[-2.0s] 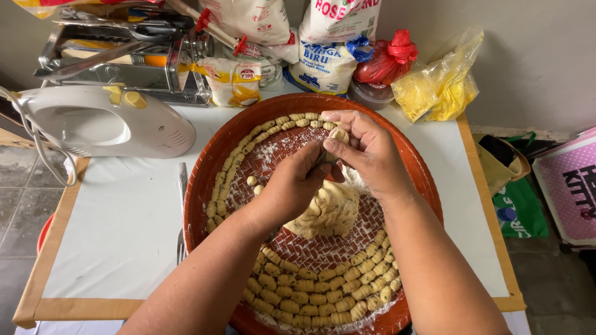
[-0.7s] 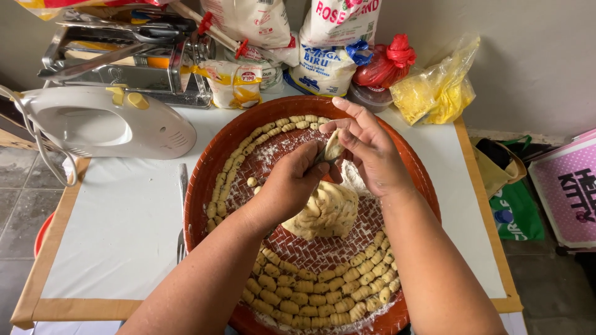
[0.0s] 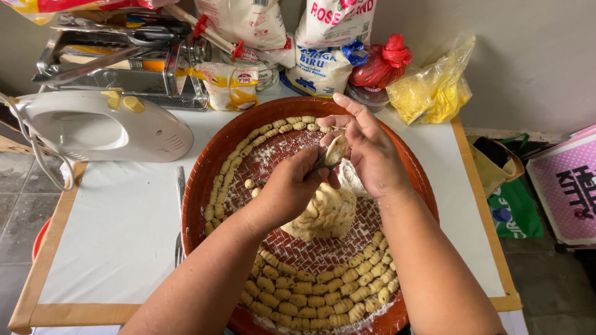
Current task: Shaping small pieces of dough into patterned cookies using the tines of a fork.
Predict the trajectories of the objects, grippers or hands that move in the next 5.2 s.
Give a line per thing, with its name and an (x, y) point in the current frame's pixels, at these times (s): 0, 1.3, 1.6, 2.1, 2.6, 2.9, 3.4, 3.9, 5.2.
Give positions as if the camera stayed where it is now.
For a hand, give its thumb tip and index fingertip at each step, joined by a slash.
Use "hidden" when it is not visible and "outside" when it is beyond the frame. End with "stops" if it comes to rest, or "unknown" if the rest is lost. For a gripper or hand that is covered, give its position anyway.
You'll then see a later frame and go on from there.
metal fork: (322, 161) (317, 162) (316, 162) (322, 164) (317, 163) (318, 162) (319, 164) (319, 160) (313, 150)
small dough piece: (335, 150) (330, 154) (331, 152) (333, 158) (329, 152) (329, 152) (332, 152) (331, 142) (323, 131)
left hand: (329, 175)/(329, 173) (336, 164)/(332, 174) (333, 161)/(329, 173) (333, 168)/(332, 177) (330, 166)/(328, 172) (332, 164)/(329, 170) (338, 171)/(337, 170) (319, 169)/(332, 150) (316, 156)/(322, 154)
right hand: (349, 124)/(339, 98) (330, 138)/(326, 106) (338, 132)/(327, 107) (325, 142)/(324, 109) (335, 138)/(333, 105) (338, 136)/(332, 104) (335, 135)/(334, 105) (328, 145)/(332, 101) (372, 111)/(366, 109)

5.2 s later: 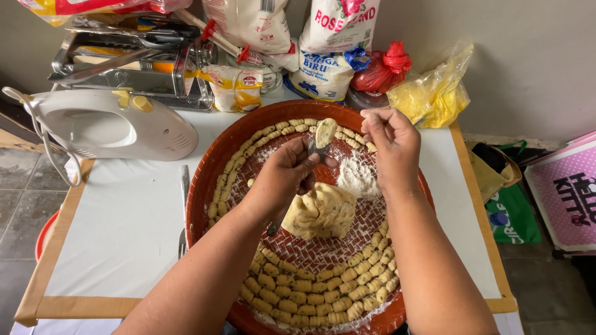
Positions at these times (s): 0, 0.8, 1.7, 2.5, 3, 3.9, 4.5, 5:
metal fork: (316, 151) (317, 153) (320, 154) (322, 155) (322, 155) (324, 157) stops
small dough piece: (325, 132) (328, 134) (329, 133) (331, 134) (331, 132) (337, 135) (340, 135) (342, 134)
left hand: (318, 156)/(324, 154) (322, 162)/(324, 163) (325, 163)/(328, 163) (323, 163)/(328, 160) (322, 163)/(327, 162) (324, 166)/(328, 164) stops
right hand: (373, 114)/(367, 112) (320, 149)/(326, 142) (323, 140)/(327, 137) (326, 139)/(329, 134) (330, 136)/(332, 130) (328, 141)/(333, 127) (337, 132)/(340, 128) (340, 132)/(344, 125)

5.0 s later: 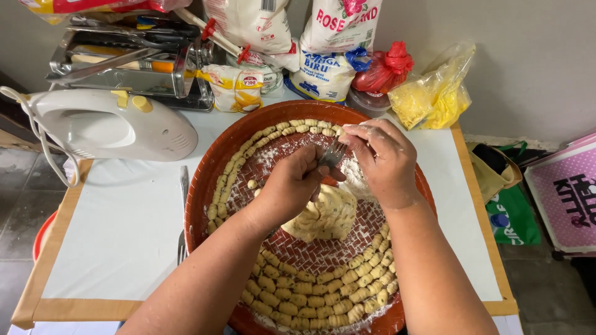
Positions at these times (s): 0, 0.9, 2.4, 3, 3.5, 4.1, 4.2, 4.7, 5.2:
metal fork: (330, 158) (332, 160) (294, 135) (293, 134) (277, 124) (273, 122) (278, 122) (319, 163) (318, 159)
small dough piece: (345, 136) (347, 130) (377, 133) (364, 151) (364, 150) (362, 154) hidden hidden hidden
small dough piece: hidden hidden hidden hidden (285, 173) (293, 171) (310, 148) (333, 151) (325, 155)
left hand: (324, 170)/(331, 168) (324, 170)/(330, 168) (292, 143)/(301, 137) (294, 143)/(300, 139) (278, 134)/(286, 128) (276, 131)/(281, 119) (280, 133)/(286, 121) (318, 171)/(325, 157) (332, 158)/(330, 168)
right hand: (342, 134)/(347, 126) (347, 136)/(351, 124) (379, 142)/(379, 135) (365, 160)/(366, 148) (366, 152)/(364, 144) (295, 169)/(293, 170) (310, 152)/(305, 134) (338, 156)/(336, 140) (333, 159)/(329, 153)

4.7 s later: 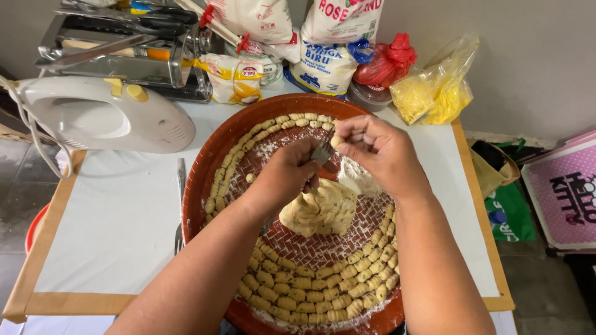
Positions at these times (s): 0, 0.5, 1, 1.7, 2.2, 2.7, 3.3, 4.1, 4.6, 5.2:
small dough piece: (337, 142) (329, 146) (337, 147) (339, 149) (338, 150) (336, 152) (340, 155) (342, 145) (342, 141) (341, 148)
left hand: (319, 164)/(327, 150) (334, 150)/(331, 161) (332, 152)/(332, 166) (334, 161)/(332, 172) (334, 160)/(331, 170) (332, 162)/(331, 173) (337, 165)/(335, 174) (332, 161)/(337, 168) (335, 161)/(337, 163) (334, 166)/(334, 167)
right hand: (340, 149)/(338, 133) (335, 152)/(331, 146) (332, 152)/(331, 124) (340, 140)/(337, 119) (331, 143)/(332, 118) (336, 136)/(333, 119) (337, 137)/(337, 114) (336, 148)/(340, 108) (331, 148)/(335, 111) (349, 129)/(338, 98)

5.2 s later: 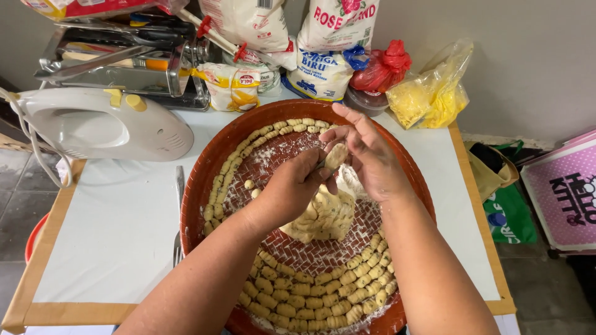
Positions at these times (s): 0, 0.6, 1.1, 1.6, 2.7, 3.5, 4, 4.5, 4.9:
left hand: (331, 173)/(331, 174) (332, 173)/(334, 176) (327, 165)/(334, 170) (325, 174)/(337, 163) (330, 177)/(341, 169) (329, 177)/(340, 168) (327, 178)/(337, 171) (326, 177)/(337, 170) (325, 177)/(333, 167)
right hand: (344, 136)/(334, 105) (341, 139)/(343, 104) (334, 152)/(346, 100) (348, 141)/(343, 99) (352, 135)/(341, 103) (357, 128)/(347, 102) (354, 134)/(345, 104) (338, 150)/(342, 101) (356, 138)/(347, 99)

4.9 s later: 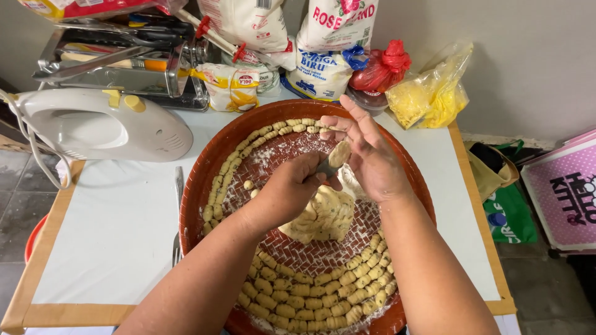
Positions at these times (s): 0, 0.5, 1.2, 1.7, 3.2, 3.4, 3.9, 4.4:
metal fork: (327, 167) (327, 168) (315, 148) (315, 150) (321, 156) stops
small dough piece: (339, 154) (338, 157) (324, 130) (324, 131) (330, 138) stops
left hand: (324, 177)/(332, 167) (326, 180)/(335, 170) (313, 158)/(322, 153) (318, 158)/(323, 158) (316, 168)/(326, 167) stops
right hand: (354, 139)/(345, 99) (340, 138)/(343, 101) (423, 105)/(413, 100) (320, 152)/(326, 142) (323, 145)/(329, 140) (328, 142)/(332, 136) (325, 147)/(330, 133) (328, 141)/(331, 136)

